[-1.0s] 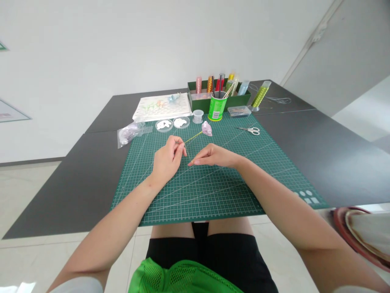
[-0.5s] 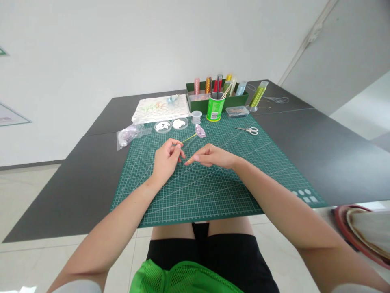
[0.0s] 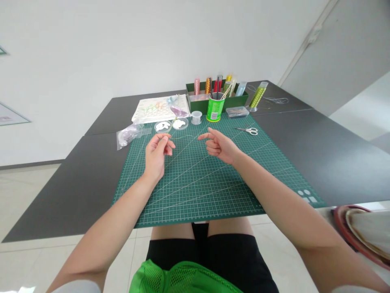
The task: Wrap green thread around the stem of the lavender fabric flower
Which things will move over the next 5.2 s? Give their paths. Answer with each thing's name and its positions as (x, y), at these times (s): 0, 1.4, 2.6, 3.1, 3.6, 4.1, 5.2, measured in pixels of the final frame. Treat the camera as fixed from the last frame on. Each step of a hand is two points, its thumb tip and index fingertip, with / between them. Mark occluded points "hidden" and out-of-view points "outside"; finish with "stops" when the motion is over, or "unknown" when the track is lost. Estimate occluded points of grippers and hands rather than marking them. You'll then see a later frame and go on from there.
lavender fabric flower with green stem: (177, 112) (207, 128) (202, 125) (198, 130) (217, 157) (225, 153) (205, 140)
thin green thread: (185, 138) hidden hidden (186, 151) (197, 148) (196, 153) (192, 157)
left hand: (169, 136)/(170, 138) (190, 147)/(190, 150) (190, 149)/(189, 151) (181, 148)/(182, 151) (191, 162)/(193, 166) (193, 161)/(193, 166) (181, 150)/(181, 152)
right hand: (206, 128)/(199, 140) (189, 143)/(190, 147) (188, 144)/(191, 147) (190, 153)/(192, 157) (205, 132)/(199, 135) (196, 145)/(194, 145) (205, 163)/(200, 163)

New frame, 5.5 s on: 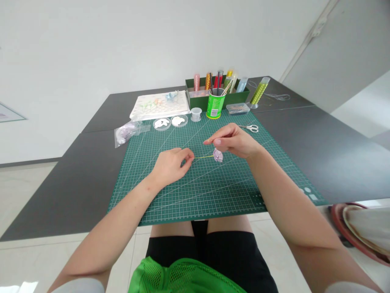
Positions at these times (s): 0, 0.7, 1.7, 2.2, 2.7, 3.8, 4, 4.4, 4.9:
lavender fabric flower with green stem: (218, 155) (230, 150) (200, 131) (218, 157) (228, 164) (208, 135) (207, 132) (204, 123) (206, 125)
thin green thread: (199, 151) (197, 152) (193, 156) (197, 149) (196, 155) (191, 157) (189, 157) (193, 142) hidden
left hand: (189, 157)/(191, 160) (196, 163)/(194, 167) (179, 147)/(179, 149) (191, 163)/(191, 166) (198, 169)/(195, 173) (187, 151)/(188, 151) (188, 149)/(188, 150) (184, 144)/(184, 147) (185, 145)/(186, 148)
right hand: (211, 143)/(205, 146) (200, 144)/(196, 144) (209, 165)/(205, 167) (214, 132)/(201, 138) (208, 128)/(195, 144) (203, 166)/(192, 166) (203, 168)/(191, 168) (197, 138)/(203, 146) (196, 136)/(192, 131)

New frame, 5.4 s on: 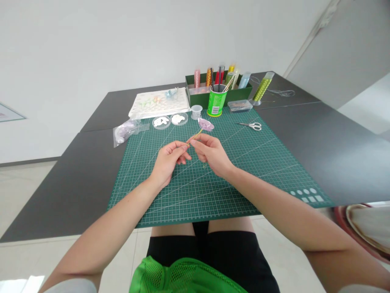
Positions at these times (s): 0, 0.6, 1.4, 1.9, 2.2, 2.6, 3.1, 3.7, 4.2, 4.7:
lavender fabric flower with green stem: (205, 125) (207, 124) (215, 132) (224, 142) (221, 137) (204, 123) (201, 137) (236, 175) (234, 154) (192, 112)
thin green thread: hidden hidden hidden hidden hidden (186, 146) (188, 150) (201, 149) (199, 149) (184, 148)
left hand: (188, 147)/(189, 150) (190, 148)/(189, 150) (188, 149)/(188, 153) (193, 158)/(192, 162) (192, 155)/(191, 160) (184, 144)/(181, 148) (184, 151)/(184, 155) (205, 171)/(204, 175) (202, 166)/(200, 168) (177, 138)/(174, 143)
right hand: (188, 140)/(189, 144) (188, 141)/(191, 146) (189, 145)/(193, 145) (190, 149)/(191, 152) (190, 148)/(191, 150) (188, 149)/(190, 150) (193, 149)/(192, 151) (202, 129)/(196, 130) (199, 135)/(195, 135) (195, 156)/(190, 157)

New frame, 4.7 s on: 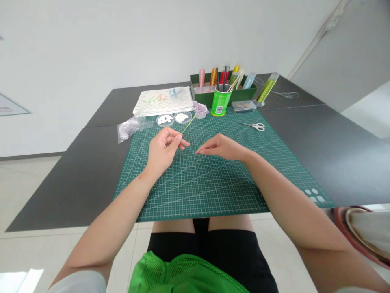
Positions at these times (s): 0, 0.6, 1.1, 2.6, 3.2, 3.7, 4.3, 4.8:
lavender fabric flower with green stem: (199, 110) (208, 135) (237, 169) (210, 116) (202, 122) (217, 155) (239, 163) (227, 154)
thin green thread: (190, 145) (191, 152) (205, 151) hidden (186, 144) (197, 148) (205, 149) (198, 146)
left hand: (183, 134)/(180, 139) (186, 147)/(186, 151) (205, 168)/(202, 173) (187, 138)/(184, 143) (184, 139)/(183, 145) (194, 155)/(195, 158) (206, 165)/(206, 169) (200, 150)/(195, 154)
right hand: (200, 153)/(194, 154) (201, 159)/(194, 160) (205, 136)/(199, 135) (205, 131)/(209, 135) (191, 146)/(185, 151) (200, 143)/(195, 146) (206, 133)/(201, 136) (201, 142)/(198, 144)

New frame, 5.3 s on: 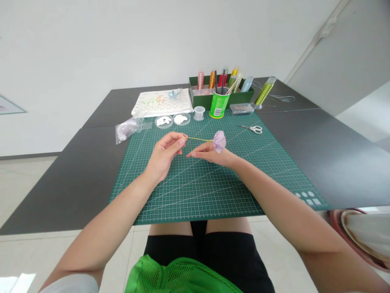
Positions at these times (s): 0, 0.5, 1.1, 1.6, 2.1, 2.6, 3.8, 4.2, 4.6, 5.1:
lavender fabric flower with green stem: (219, 142) (204, 123) (215, 133) (212, 124) (205, 121) (209, 119) (214, 152) (236, 170) (231, 140) (195, 114)
thin green thread: (187, 147) hidden hidden hidden hidden hidden (197, 149) (202, 155) (194, 150) (184, 144)
left hand: (187, 140)/(184, 142) (174, 131)/(172, 133) (189, 142)/(186, 143) (193, 145)/(192, 147) (194, 147)/(193, 150) (193, 145)/(192, 147) (192, 158)/(193, 162) (204, 170)/(200, 175) (196, 153)/(191, 158) (174, 134)/(174, 137)
right hand: (190, 155)/(187, 158) (209, 129)/(211, 132) (191, 139)/(188, 141) (192, 139)/(194, 142) (194, 142)/(194, 146) (192, 143)/(192, 145) (199, 141)/(200, 144) (200, 142)/(201, 143) (191, 150)/(193, 152) (191, 154)/(192, 156)

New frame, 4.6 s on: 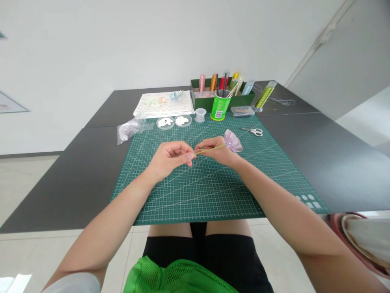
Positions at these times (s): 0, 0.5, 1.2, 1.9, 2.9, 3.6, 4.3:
lavender fabric flower with green stem: (232, 142) (197, 116) (212, 150) (241, 169) (197, 120) (216, 153) (226, 149)
thin green thread: (195, 151) (185, 145) (199, 149) (204, 157) (187, 149) (197, 148) (193, 151)
left hand: (198, 154)/(193, 159) (176, 135)/(176, 138) (192, 156)/(191, 160) (206, 171)/(203, 175) (179, 137)/(177, 141) (193, 157)/(190, 160) (195, 155)/(189, 159)
right hand: (193, 151)/(194, 153) (192, 155)/(194, 157) (204, 144)/(203, 145) (201, 143)/(200, 144) (193, 161)/(193, 163) (210, 138)/(201, 140) (200, 151)/(192, 149)

